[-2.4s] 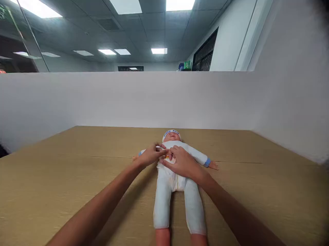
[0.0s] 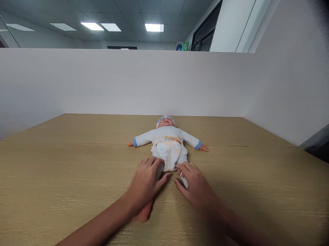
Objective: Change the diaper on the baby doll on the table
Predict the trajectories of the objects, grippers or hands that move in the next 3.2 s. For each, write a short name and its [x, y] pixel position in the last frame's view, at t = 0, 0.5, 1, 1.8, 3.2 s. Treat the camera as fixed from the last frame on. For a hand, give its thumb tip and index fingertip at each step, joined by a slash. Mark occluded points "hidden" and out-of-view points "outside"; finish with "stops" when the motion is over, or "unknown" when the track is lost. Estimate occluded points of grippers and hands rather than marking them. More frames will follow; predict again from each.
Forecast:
left hand: [169, 174]/[163, 171] [168, 168]/[165, 166] [167, 167]/[164, 165] [167, 166]/[164, 164] [148, 151]/[146, 143]
right hand: [177, 178]/[173, 172] [175, 176]/[174, 170] [175, 175]/[176, 172] [175, 175]/[175, 173] [195, 154]/[195, 145]

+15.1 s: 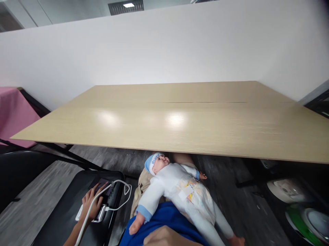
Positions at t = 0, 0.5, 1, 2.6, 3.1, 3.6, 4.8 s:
left hand: [100, 194]/[104, 185] [97, 196]/[98, 186] [97, 196]/[98, 190] [102, 195]/[105, 188] [104, 194]/[106, 184] stops
right hand: [138, 155]/[145, 166] [136, 162]/[142, 174] [134, 163]/[144, 172] unknown

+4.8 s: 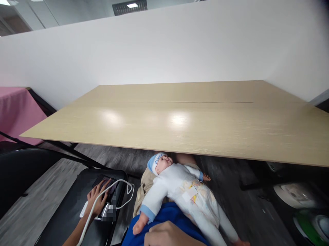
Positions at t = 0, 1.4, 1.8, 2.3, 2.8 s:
left hand: [107, 190]/[109, 182] [108, 197]/[111, 188] [107, 196]/[107, 187] [195, 203]/[184, 198] [193, 208]/[196, 183]
right hand: outside outside [154, 245]/outside [207, 184]/[204, 181] [198, 179]/[196, 183]

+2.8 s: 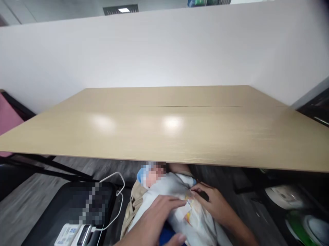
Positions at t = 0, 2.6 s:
baby doll in white outfit and blue cap: [176, 200] [155, 200]
white diaper with orange print: [194, 217] [196, 177]
left hand: [186, 239]/[189, 204] [207, 220]/[202, 214]
right hand: [193, 192]/[191, 196] [197, 186]/[197, 196]

